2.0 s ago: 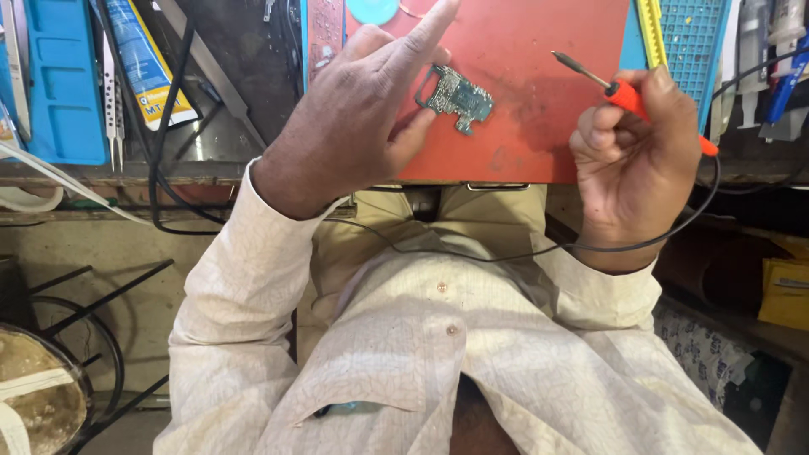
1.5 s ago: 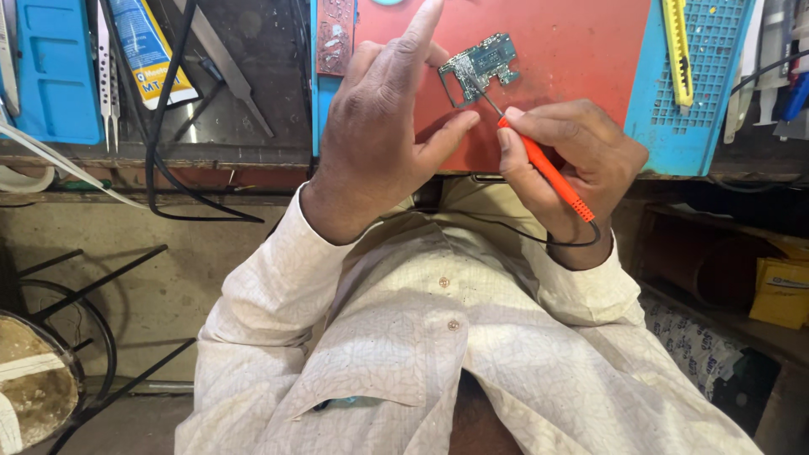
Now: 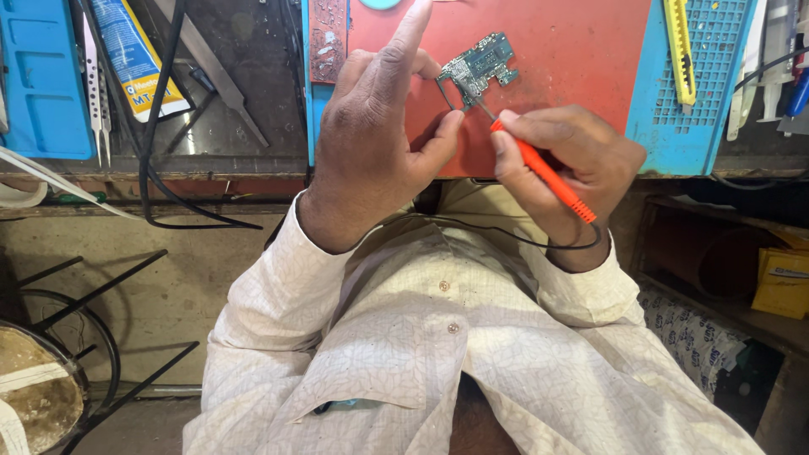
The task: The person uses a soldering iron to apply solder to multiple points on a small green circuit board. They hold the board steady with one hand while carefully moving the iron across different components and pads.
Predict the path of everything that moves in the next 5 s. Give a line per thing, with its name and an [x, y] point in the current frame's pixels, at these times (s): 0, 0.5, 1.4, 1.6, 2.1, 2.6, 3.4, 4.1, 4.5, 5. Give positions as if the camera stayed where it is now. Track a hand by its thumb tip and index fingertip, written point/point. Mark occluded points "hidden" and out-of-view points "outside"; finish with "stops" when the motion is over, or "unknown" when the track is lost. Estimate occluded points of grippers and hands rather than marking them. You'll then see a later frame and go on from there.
orange-handled soldering iron: [522, 149] [528, 141] [518, 140] [518, 138] [514, 136] [510, 140] [534, 124] [533, 130] [535, 129] [540, 127]
right hand: [505, 135]/[514, 118] [505, 124]/[515, 112] [500, 127]/[513, 112] [497, 127]/[508, 114] [489, 129]/[502, 106] [489, 136]/[500, 114] [511, 112]/[526, 94] [509, 118]/[522, 101] [513, 114]/[525, 103] [516, 115]/[528, 101]

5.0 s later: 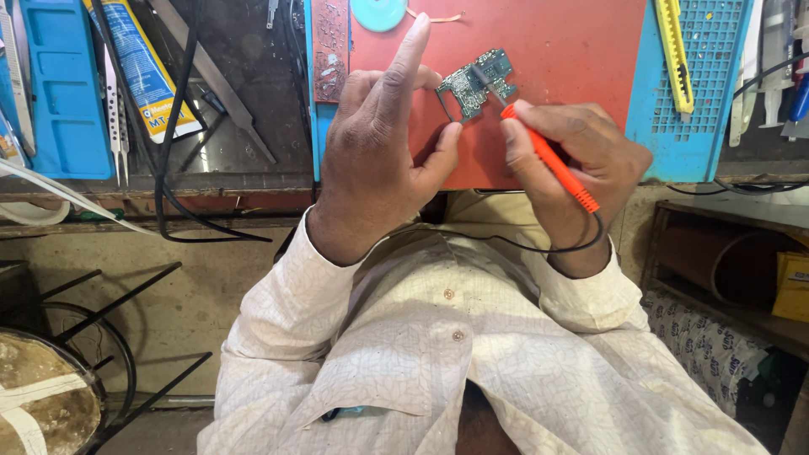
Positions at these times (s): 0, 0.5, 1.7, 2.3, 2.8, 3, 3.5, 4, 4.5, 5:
orange-handled soldering iron: [532, 138] [528, 140] [577, 144] [656, 129] [651, 132] [654, 134] [653, 138] [656, 139] [650, 130] [618, 162]
small green circuit board: [475, 85] [478, 84] [475, 100] [507, 128] [488, 127] [488, 127] [488, 127] [488, 127] [488, 127] [508, 124]
left hand: [454, 131]/[415, 32] [454, 131]/[416, 31] [425, 118]/[415, 31] [515, 143]/[520, 13] outside outside outside outside [603, 283]/[636, 237] [498, 168]/[492, 40]
right hand: [508, 127]/[520, 114] [508, 129]/[518, 117] [563, 130]/[565, 116] [709, 123]/[656, 104] [703, 128]/[653, 109] [700, 129]/[653, 110] [703, 134]/[655, 111] [702, 144]/[652, 118] [696, 125]/[659, 108] [633, 147]/[613, 134]

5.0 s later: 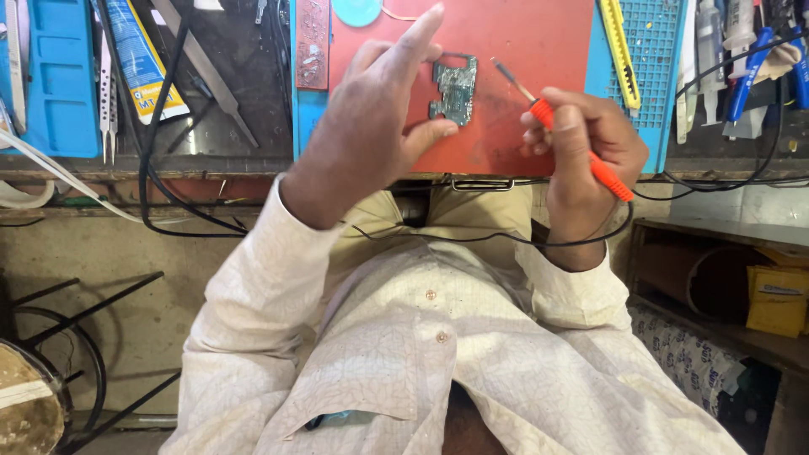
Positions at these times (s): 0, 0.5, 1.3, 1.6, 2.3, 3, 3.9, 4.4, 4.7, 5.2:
orange-handled soldering iron: [555, 125] [529, 150] [538, 136] [532, 144] [540, 133] [537, 136] [536, 134] [535, 134] [534, 134] [525, 142]
small green circuit board: [454, 88] [458, 78] [457, 73] stops
left hand: [449, 134]/[433, 5] [422, 101]/[424, 52] [422, 93]/[426, 27] [421, 94]/[428, 22] [423, 94]/[429, 20] [422, 95]/[429, 20] [418, 98]/[426, 18] [417, 94]/[426, 15] [420, 92]/[426, 15] [417, 92]/[425, 22]
right hand: [565, 108]/[550, 101] [507, 140]/[508, 124] [510, 131]/[516, 114] [506, 145]/[511, 121] [515, 126]/[519, 104] [512, 130]/[518, 110] [512, 127]/[516, 107] [510, 125]/[514, 109] [506, 126]/[509, 109] [500, 137]/[502, 115]

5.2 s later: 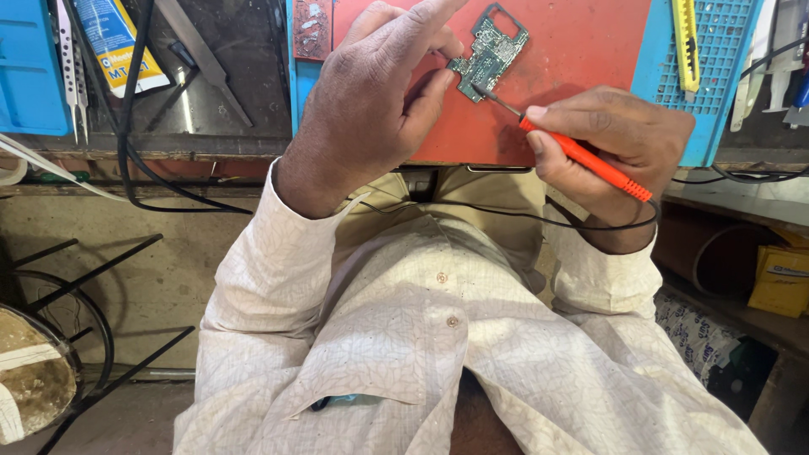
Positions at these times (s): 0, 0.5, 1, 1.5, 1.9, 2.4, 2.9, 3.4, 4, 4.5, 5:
orange-handled soldering iron: [561, 142] [558, 144] [559, 143] [555, 140] [557, 141] [552, 140] [560, 138] [583, 120] [570, 129] stops
left hand: [439, 76]/outside [442, 71]/[445, 41] [435, 72]/[438, 50] [434, 73]/[437, 56] [436, 72]/[435, 52] [434, 70]/[432, 54] [433, 73]/[435, 56] [440, 85]/[437, 49] [451, 97]/[440, 29] [457, 104]/[441, 31] [437, 85]/[438, 35]
right hand: [531, 132]/[538, 108] [529, 136]/[536, 113] [529, 136]/[537, 110] [526, 132]/[535, 112] [528, 131]/[535, 113] [523, 134]/[531, 114] [529, 128]/[536, 110] [554, 109]/[562, 91] [544, 116]/[552, 98] stops

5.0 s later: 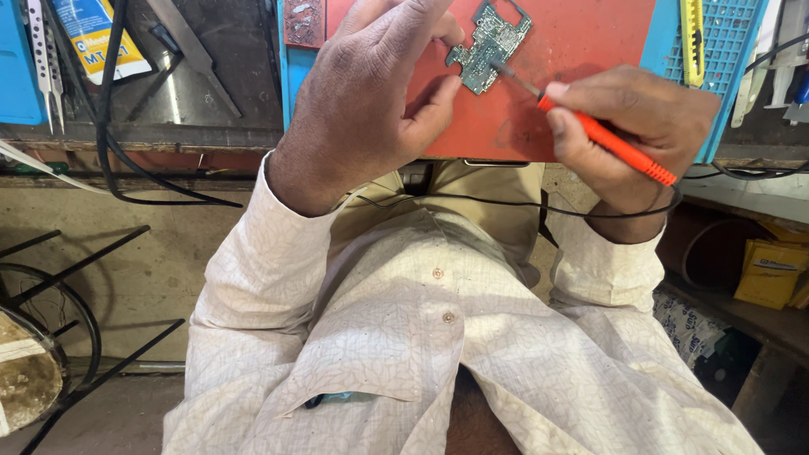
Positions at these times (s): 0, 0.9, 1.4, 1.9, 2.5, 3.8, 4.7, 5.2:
orange-handled soldering iron: [583, 124] [573, 130] [570, 130] [571, 116] [571, 114] [565, 120] [562, 113] [562, 114]
left hand: [445, 82]/[449, 28] [435, 59]/[450, 9] unknown
right hand: [555, 110]/[560, 94] [549, 117]/[556, 96] [542, 114]/[553, 95] [547, 103]/[553, 80] [548, 106]/[551, 81] [537, 108]/[541, 86] [534, 104]/[535, 81] [532, 101]/[535, 74]

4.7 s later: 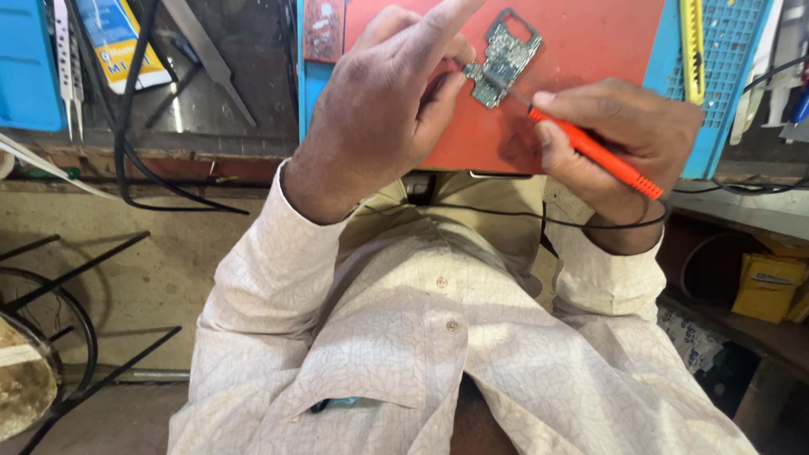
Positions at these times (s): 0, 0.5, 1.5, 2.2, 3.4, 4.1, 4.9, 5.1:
orange-handled soldering iron: [571, 134] [572, 135] [565, 135] [563, 132] [565, 133] [565, 135] [590, 135] [578, 138]
left hand: [451, 79]/outside [451, 80]/outside [454, 78]/outside [453, 77]/outside [454, 76]/[456, 8] [459, 74]/[458, 16] [450, 84]/[452, 12] [461, 86]/outside
right hand: [545, 124]/[546, 104] [543, 122]/[548, 97] [540, 123]/[542, 99] [537, 122]/[538, 92] [535, 123]/[539, 99] [536, 126]/[540, 102] [564, 117]/[567, 97] [554, 121]/[553, 100]

